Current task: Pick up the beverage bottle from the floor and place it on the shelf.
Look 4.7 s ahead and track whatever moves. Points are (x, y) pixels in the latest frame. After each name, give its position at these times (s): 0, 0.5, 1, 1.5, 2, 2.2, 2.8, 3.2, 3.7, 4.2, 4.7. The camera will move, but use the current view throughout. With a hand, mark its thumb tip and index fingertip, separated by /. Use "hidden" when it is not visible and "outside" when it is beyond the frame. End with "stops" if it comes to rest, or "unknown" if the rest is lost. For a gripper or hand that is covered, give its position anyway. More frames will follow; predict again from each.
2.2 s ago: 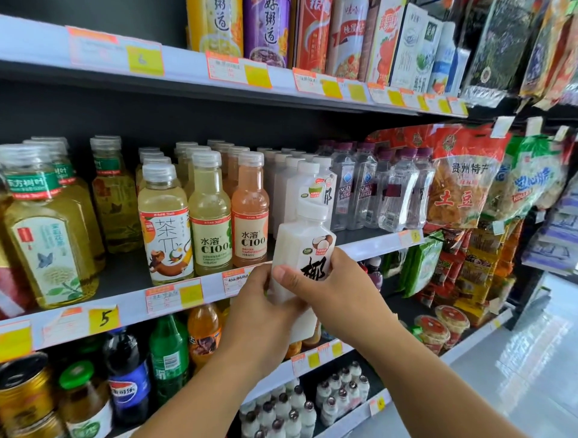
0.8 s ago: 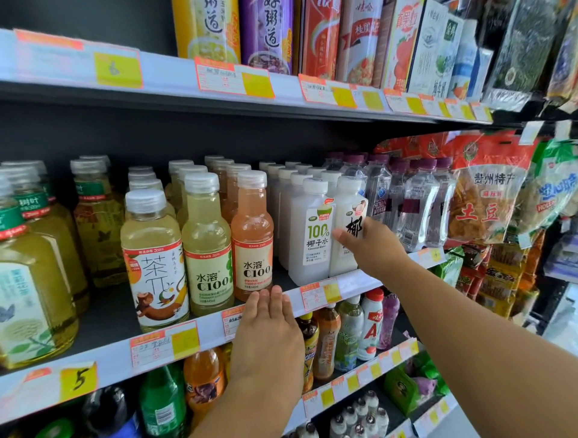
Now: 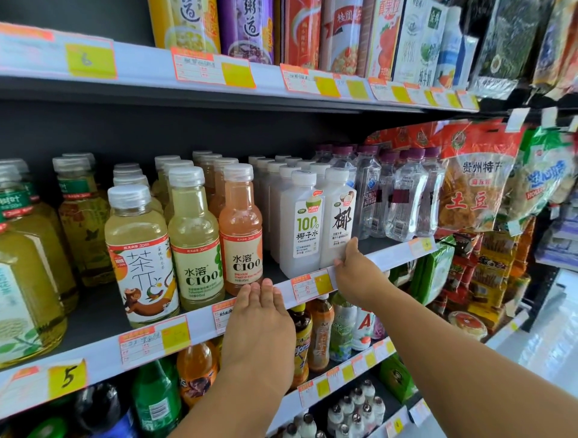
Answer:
white coconut drink bottle: (337, 219) (327, 212) stops
clear soda bottle with purple cap: hidden outside outside outside outside outside (371, 381) (378, 385) (371, 315) (387, 262) (416, 205)
left hand: (281, 323)/(277, 273) (290, 330)/(276, 278) outside/(319, 395) outside outside outside/(336, 414) (391, 431)/(354, 355) (389, 409)/(372, 381) (381, 334)/(354, 316) (371, 306)/(322, 258) (318, 329)/(290, 299)
right hand: (338, 257)/(354, 237) (418, 422)/(421, 402) outside outside outside (378, 409)/(389, 395) (359, 287)/(375, 302) (371, 257)/(406, 308) (366, 266)/(367, 277) (373, 267)/(399, 248) (404, 217)/(434, 198)

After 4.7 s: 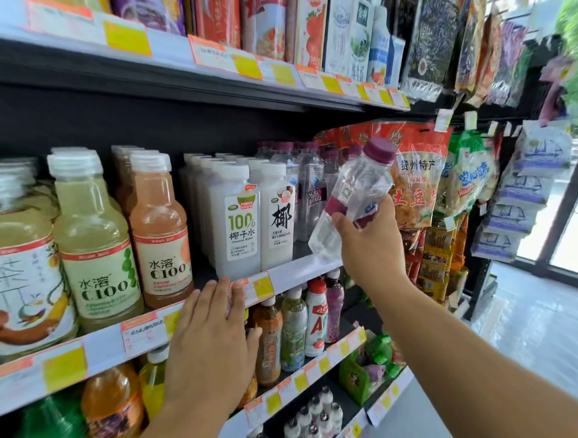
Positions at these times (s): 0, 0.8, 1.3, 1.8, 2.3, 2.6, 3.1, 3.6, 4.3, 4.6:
clear soda bottle with purple cap: (352, 199) (324, 199) (331, 198) (331, 196) (326, 191) stops
clear soda bottle with purple cap: outside outside outside outside outside outside outside outside (360, 349) (363, 324)
left hand: (255, 338)/(226, 307) (250, 329)/(226, 300) (248, 332)/(224, 304) (249, 333)/(228, 300) (257, 329)/(233, 286) outside/(301, 432) outside outside/(307, 417) (404, 366)/(355, 315) (388, 374)/(352, 310)
right hand: (341, 211)/(370, 191) (317, 201)/(344, 181) (325, 203)/(353, 181) (326, 207)/(346, 194) (389, 427)/(387, 415) outside outside outside (349, 263)/(363, 250) (355, 212)/(373, 221)

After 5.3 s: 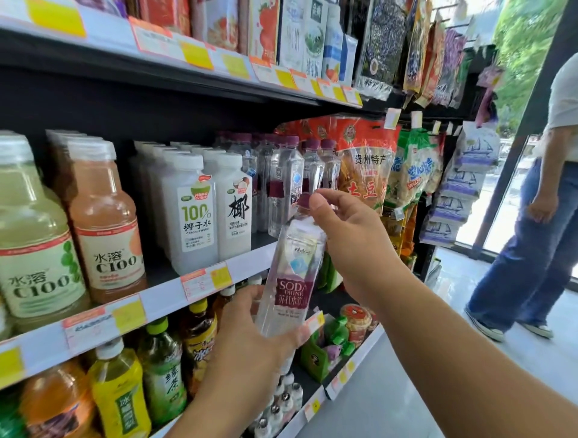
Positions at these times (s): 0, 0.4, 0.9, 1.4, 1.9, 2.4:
clear soda bottle with purple cap: (292, 284) (295, 281) (288, 229) (271, 180) (258, 188) (258, 190)
left hand: (312, 326)/(278, 288) (324, 331)/(273, 281) (290, 276)/(254, 240) (247, 293)/(232, 256) stops
right hand: (313, 197)/(309, 193) (314, 202)/(304, 197) (275, 235)/(302, 219) (264, 188)/(284, 175) (255, 198)/(282, 182) (258, 202)/(283, 184)

